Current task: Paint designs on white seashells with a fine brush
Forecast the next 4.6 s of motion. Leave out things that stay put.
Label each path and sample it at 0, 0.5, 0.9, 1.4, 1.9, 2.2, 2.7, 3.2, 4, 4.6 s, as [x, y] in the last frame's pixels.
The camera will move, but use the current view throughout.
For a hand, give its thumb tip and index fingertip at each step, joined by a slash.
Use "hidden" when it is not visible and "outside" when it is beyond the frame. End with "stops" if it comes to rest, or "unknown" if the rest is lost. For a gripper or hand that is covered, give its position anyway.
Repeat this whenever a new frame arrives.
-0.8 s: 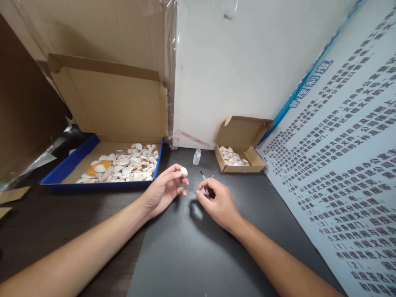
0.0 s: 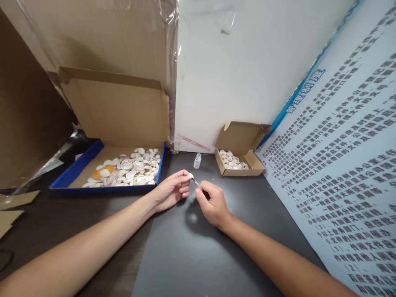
fine brush with black cap handle: [199, 186] [198, 178] [198, 180] [198, 180] [201, 177] [197, 181] stops
right hand: [197, 190]/[202, 201] [198, 180]/[204, 189] [197, 183]/[204, 192] [198, 183]/[204, 193] [199, 181]/[206, 190] [194, 187]/[202, 194] [194, 188]/[202, 195] [193, 190]/[201, 198] [193, 190]/[201, 198] [193, 190]/[203, 199]

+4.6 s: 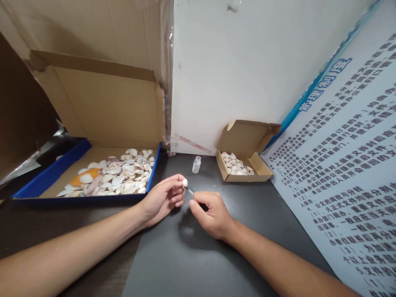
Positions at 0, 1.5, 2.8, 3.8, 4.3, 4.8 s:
small white seashell: [185, 182] [188, 187] [184, 186] [189, 192] [189, 192] [191, 187]
fine brush with black cap handle: [194, 194] [199, 194] [190, 198] [191, 202] [192, 201] [195, 197]
left hand: [185, 183]/[183, 186] [189, 190]/[186, 190] [184, 188]/[183, 188] [188, 196]/[186, 194] [188, 195]/[186, 194] [192, 188]/[188, 191]
right hand: [191, 202]/[203, 213] [196, 197]/[210, 212] [187, 211]/[195, 219] [187, 217]/[198, 227] [188, 214]/[198, 225] [189, 210]/[198, 222]

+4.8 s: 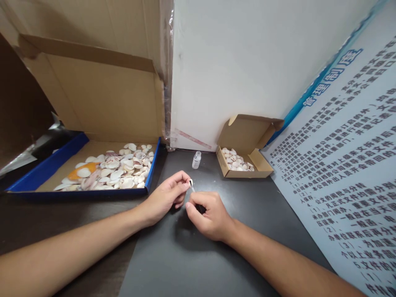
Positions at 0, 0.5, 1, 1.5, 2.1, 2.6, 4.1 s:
small white seashell: [191, 182] [191, 182] [192, 182] [191, 179] [196, 186] [184, 184] [183, 181]
fine brush with black cap handle: [194, 192] [197, 190] [198, 189] [196, 191] [199, 188] [193, 196] [200, 181]
left hand: [192, 183]/[188, 186] [194, 183]/[190, 188] [193, 185]/[191, 188] [191, 183]/[191, 186] [194, 190]/[193, 193] [184, 186]/[181, 187] [181, 186]/[180, 187]
right hand: [188, 205]/[198, 217] [190, 201]/[200, 214] [192, 198]/[202, 213] [190, 204]/[201, 217] [192, 197]/[202, 211] [188, 210]/[204, 221] [199, 198]/[198, 205]

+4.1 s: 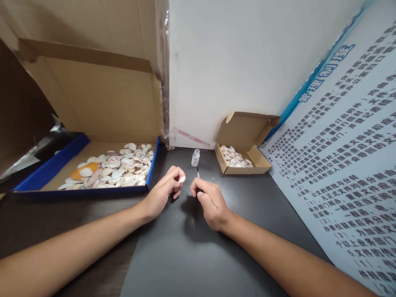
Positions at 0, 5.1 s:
small white seashell: [182, 179] [175, 199]
fine brush with black cap handle: [199, 178] [194, 186]
left hand: [181, 184]/[180, 185] [172, 206]/[176, 202]

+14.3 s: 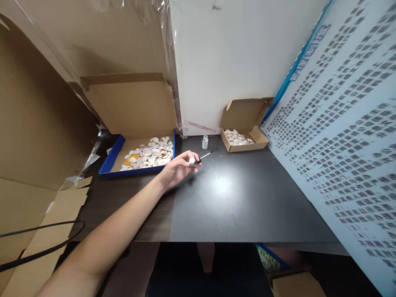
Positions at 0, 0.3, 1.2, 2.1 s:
fine brush with black cap handle: [204, 157] [208, 153] [212, 161] [210, 166]
left hand: [192, 166]/[193, 163] [197, 166]/[198, 163] [196, 161]/[196, 160] [200, 160]/[197, 162]

